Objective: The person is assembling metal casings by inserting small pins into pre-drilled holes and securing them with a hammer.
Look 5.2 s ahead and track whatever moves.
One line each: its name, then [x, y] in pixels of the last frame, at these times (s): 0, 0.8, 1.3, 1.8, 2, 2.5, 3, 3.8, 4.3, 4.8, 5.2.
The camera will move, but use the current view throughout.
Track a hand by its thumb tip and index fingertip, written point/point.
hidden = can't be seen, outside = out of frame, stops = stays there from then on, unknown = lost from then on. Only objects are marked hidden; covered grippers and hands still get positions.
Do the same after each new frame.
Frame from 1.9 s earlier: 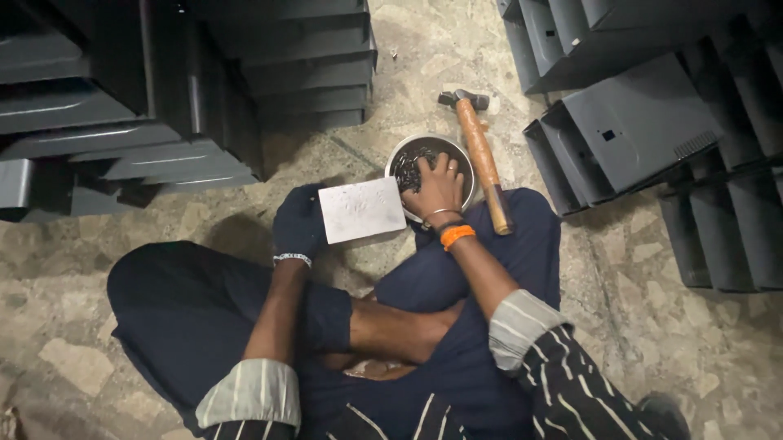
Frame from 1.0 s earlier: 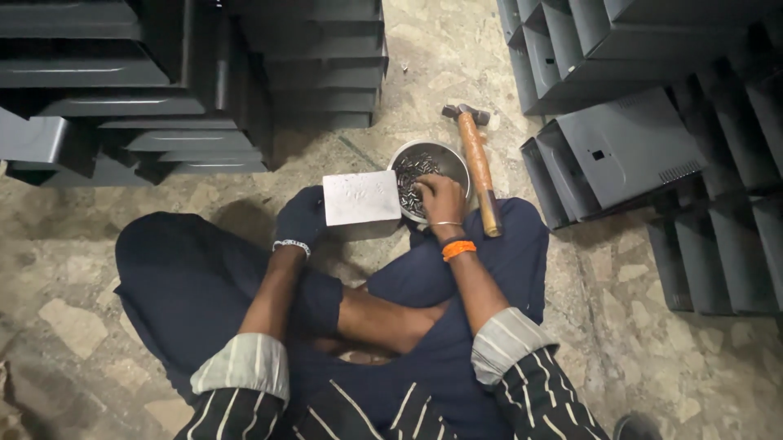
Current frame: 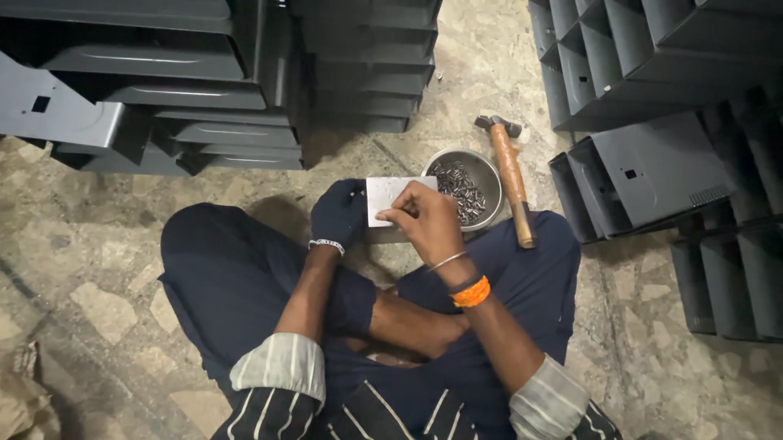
gray vented metal casing: [662, 167] [662, 167] [662, 167] [662, 167] [662, 167] [662, 167] [658, 161] [678, 90] [552, 124] [442, 126] [394, 149]
small metal pin: hidden hidden [407, 208] [394, 179] [398, 182] [402, 191] [402, 191] hidden hidden hidden hidden
left hand: [362, 194]/[360, 185] [362, 195]/[361, 186] [364, 194]/[362, 187] [363, 193]/[363, 184] [363, 193]/[363, 185] [348, 151]/[345, 138] [583, 197]/[576, 163] [533, 78]/[556, 106] [464, 125]/[450, 144] [364, 133]/[381, 158] [347, 185]/[355, 171]
right hand: [384, 211]/[398, 211] [381, 220]/[379, 201] [413, 206]/[428, 203] [407, 191]/[397, 178] [402, 187]/[399, 166] [502, 171]/[504, 168] [610, 191]/[633, 172] [656, 155]/[652, 121] [612, 174]/[604, 144] [500, 188]/[511, 139] [443, 220]/[458, 169]

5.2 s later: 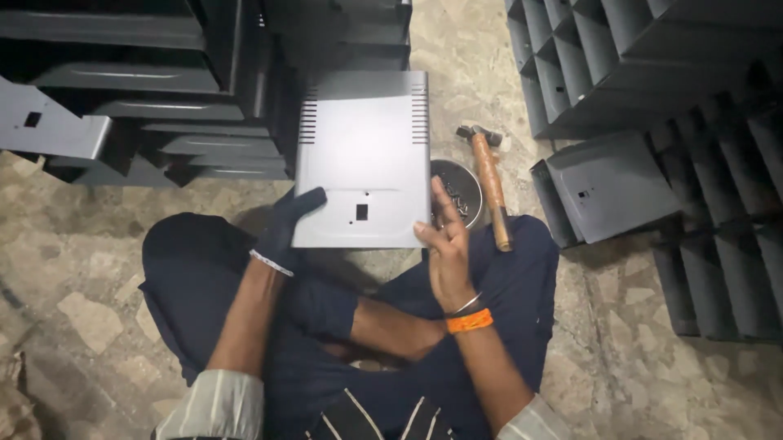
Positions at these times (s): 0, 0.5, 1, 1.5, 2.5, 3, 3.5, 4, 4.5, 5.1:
wooden-handled hammer: [489, 181] [489, 181] [489, 181] [489, 181] [489, 181] [489, 181] [489, 181] [489, 181] [500, 172] [424, 226]
right hand: [412, 232]/[429, 182] [412, 222]/[433, 182] [414, 223]/[436, 182] [417, 223]/[438, 183] [417, 219]/[436, 182] [419, 219]/[439, 182] [420, 218]/[438, 182] [473, 181]/[486, 161] [493, 184]/[507, 154] [428, 256]/[441, 247]

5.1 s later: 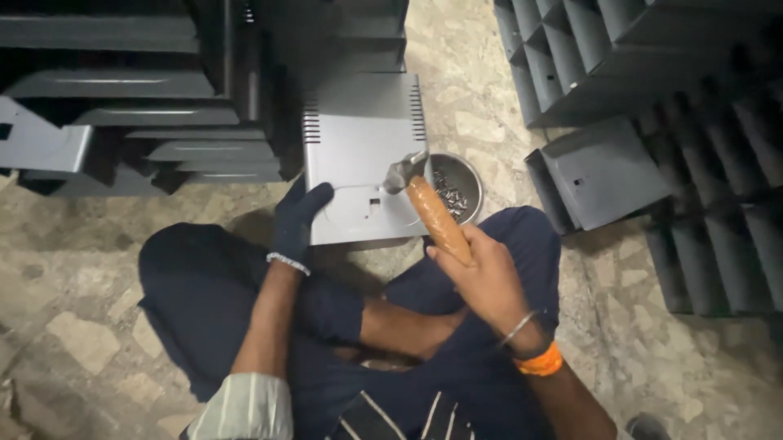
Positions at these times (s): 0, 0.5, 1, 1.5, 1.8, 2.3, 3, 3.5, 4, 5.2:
wooden-handled hammer: [440, 222] [416, 247] [571, 174] [617, 187] [408, 236] [431, 206] [592, 169] [497, 198] [506, 181] [482, 190]
gray vented metal casing: [366, 159] [367, 156] [367, 158] [371, 161] [366, 151] [364, 154] [373, 162] [372, 160] [416, 147] [600, 99]
left hand: [327, 188]/[324, 168] [326, 188]/[323, 170] [326, 188]/[322, 171] [328, 190]/[324, 173] [325, 187]/[321, 167] [326, 187]/[324, 169] [330, 191]/[324, 170] [327, 190]/[328, 168] [371, 171]/[375, 150] [616, 147]/[613, 115]
right hand: [433, 250]/[446, 240] [414, 267]/[429, 254] [464, 233]/[471, 207] [477, 209]/[495, 189] [399, 258]/[421, 245] [423, 234]/[442, 227] [505, 193]/[519, 187] [473, 185]/[480, 188] [500, 168]/[499, 162] [628, 160]/[615, 141]

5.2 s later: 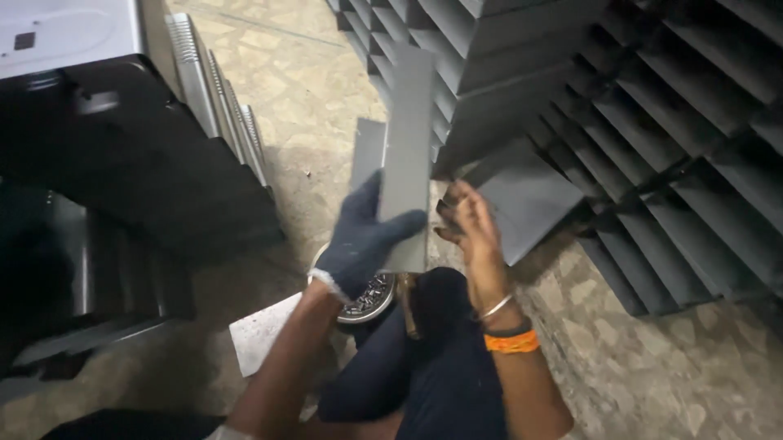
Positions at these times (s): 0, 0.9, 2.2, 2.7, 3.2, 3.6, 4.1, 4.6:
gray vented metal casing: [401, 165] [406, 205] outside outside outside stops
small metal pin: hidden [406, 252] outside [7, 48] hidden hidden hidden [29, 75]
small metal pin: hidden [391, 227] outside outside hidden hidden hidden hidden
left hand: [414, 213]/[409, 181] [335, 200]/[343, 190] outside outside [159, 307]/[164, 293] [231, 339]/[237, 327] [219, 335]/[237, 338] [206, 345]/[221, 332]
right hand: [456, 207]/[450, 188] [453, 192]/[430, 194] outside outside [307, 273]/[314, 261] [326, 303]/[326, 294] [313, 301]/[314, 297] [255, 337]/[257, 335]

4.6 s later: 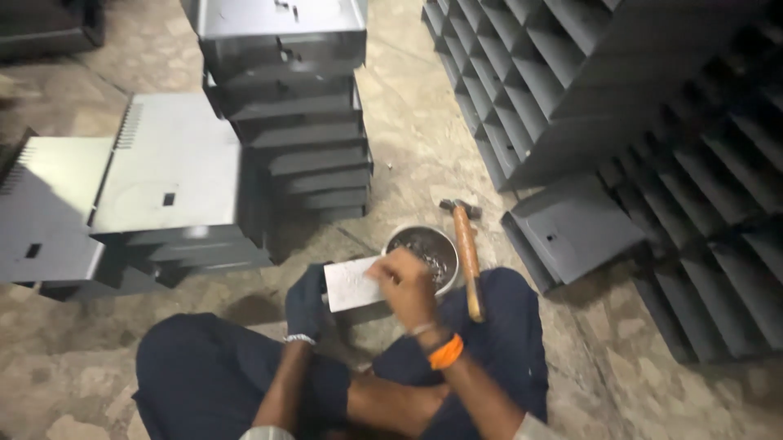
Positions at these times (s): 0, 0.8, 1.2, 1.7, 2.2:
small metal pin: [369, 274] [345, 298] [342, 299] stops
right hand: [378, 268]/[379, 267] [352, 308]/[347, 298] [348, 304]/[342, 283] [372, 283]/[374, 281] [360, 275]/[356, 258]

